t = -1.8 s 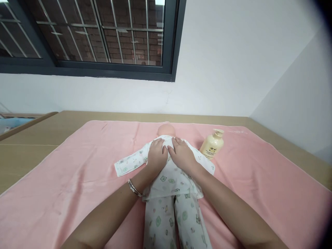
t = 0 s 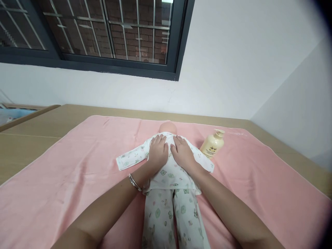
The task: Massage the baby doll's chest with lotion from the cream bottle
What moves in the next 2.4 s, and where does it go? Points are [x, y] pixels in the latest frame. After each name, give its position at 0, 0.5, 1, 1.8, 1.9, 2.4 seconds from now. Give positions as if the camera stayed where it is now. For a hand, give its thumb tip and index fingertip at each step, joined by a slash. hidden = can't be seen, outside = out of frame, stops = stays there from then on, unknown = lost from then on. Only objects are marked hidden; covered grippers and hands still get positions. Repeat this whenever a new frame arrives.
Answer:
right hand: [172, 144]/[173, 137] [173, 146]/[173, 137] [173, 143]/[174, 136] [169, 150]/[170, 141] [171, 146]/[172, 137] [172, 144]/[173, 136]

